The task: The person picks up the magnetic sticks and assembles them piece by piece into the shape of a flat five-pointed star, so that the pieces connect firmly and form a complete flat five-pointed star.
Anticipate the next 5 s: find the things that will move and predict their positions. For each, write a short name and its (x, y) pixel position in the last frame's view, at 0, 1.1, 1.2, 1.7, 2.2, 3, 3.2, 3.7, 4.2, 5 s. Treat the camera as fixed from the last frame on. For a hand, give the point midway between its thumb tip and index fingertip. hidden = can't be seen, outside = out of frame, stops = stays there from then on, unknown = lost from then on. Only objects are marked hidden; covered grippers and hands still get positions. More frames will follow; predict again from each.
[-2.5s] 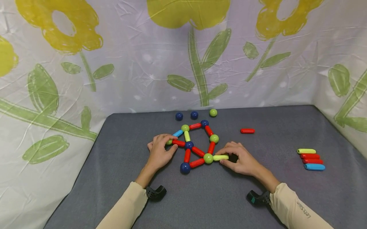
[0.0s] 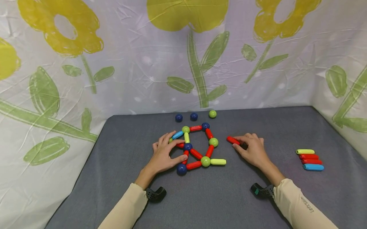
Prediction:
lime-yellow magnetic stick: (218, 162) (218, 162) (218, 162) (218, 160) (218, 160) (211, 163) (208, 163) stops
red magnetic stick: (233, 141) (223, 150) (223, 150) (223, 149) (221, 150) (213, 153) stops
right hand: (228, 141) (217, 152) (216, 152) (215, 154) (214, 153) (214, 152) (215, 148) (217, 143) (218, 137) (211, 115)

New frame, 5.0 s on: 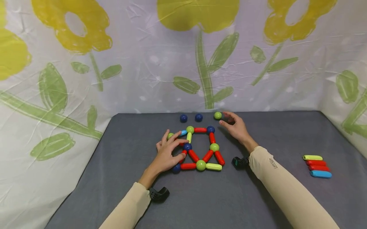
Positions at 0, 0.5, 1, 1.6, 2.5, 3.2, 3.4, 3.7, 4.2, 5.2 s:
green magnetic ball: (218, 115) (217, 117) (219, 128) (224, 141) (230, 157) (226, 162) (226, 161) (226, 162) (226, 163) (227, 165)
right hand: (216, 117) (211, 117) (213, 127) (218, 141) (224, 158) (222, 163) (221, 162) (221, 162) (221, 160) (223, 157)

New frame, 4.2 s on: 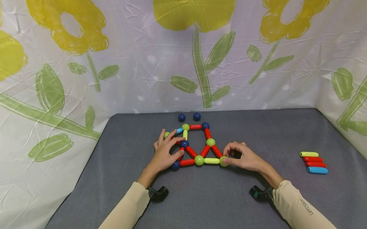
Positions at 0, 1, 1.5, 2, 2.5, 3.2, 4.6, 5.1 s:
green magnetic ball: (224, 162) (183, 179) stops

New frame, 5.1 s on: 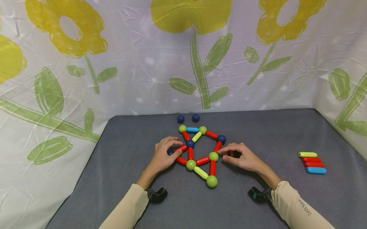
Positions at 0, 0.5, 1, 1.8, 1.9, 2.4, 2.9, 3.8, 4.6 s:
light blue magnetic stick: (316, 170) (316, 170) (316, 170) (316, 170) (316, 170) (316, 170) (316, 170) (316, 170) (267, 153)
red magnetic stick: (314, 165) (314, 165) (314, 165) (314, 165) (314, 165) (314, 165) (314, 165) (314, 165) (266, 149)
red magnetic stick: (311, 160) (311, 160) (311, 160) (311, 160) (311, 160) (311, 160) (311, 160) (311, 160) (265, 145)
lime-yellow magnetic stick: (307, 155) (307, 155) (307, 155) (307, 155) (307, 155) (307, 155) (307, 155) (307, 155) (261, 141)
left hand: (178, 147) (178, 148) (170, 141) (174, 141) (175, 141) (180, 147) (183, 152) stops
right hand: (216, 154) (217, 146) (217, 149) (218, 151) (218, 151) (218, 152) (220, 150) (295, 156) (254, 146)

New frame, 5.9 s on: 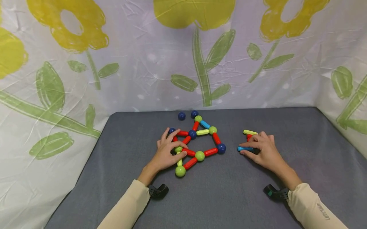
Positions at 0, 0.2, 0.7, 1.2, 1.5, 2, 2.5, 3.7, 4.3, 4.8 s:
light blue magnetic stick: (245, 149) (239, 152) (225, 161) (216, 166) stops
red magnetic stick: (256, 143) (255, 142) (255, 142) (255, 142) (255, 142) (255, 142) (255, 142) (237, 155) (230, 160) (227, 160)
right hand: (235, 150) (230, 152) (220, 164) (211, 167) (209, 167) (209, 167) (226, 149) (228, 153) (224, 162) (222, 163)

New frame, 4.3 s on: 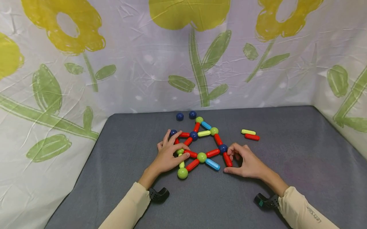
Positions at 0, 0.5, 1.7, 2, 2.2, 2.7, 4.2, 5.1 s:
magnetic stick-and-ball star assembly: (197, 144) (197, 144) (197, 146) (196, 147) (196, 147) (188, 150) (182, 152) (184, 151)
red magnetic stick: (227, 160) (223, 160) (222, 162) (217, 166) stops
dark blue magnetic ball: (193, 114) (193, 114) (193, 114) (193, 114) (193, 114) (193, 114) (194, 117) (213, 133)
left hand: (185, 152) (186, 152) (185, 153) (184, 153) (183, 153) (174, 156) (169, 159) (171, 158)
right hand: (222, 162) (220, 163) (222, 155) (222, 151) (221, 148) (211, 132) (188, 117) (206, 133)

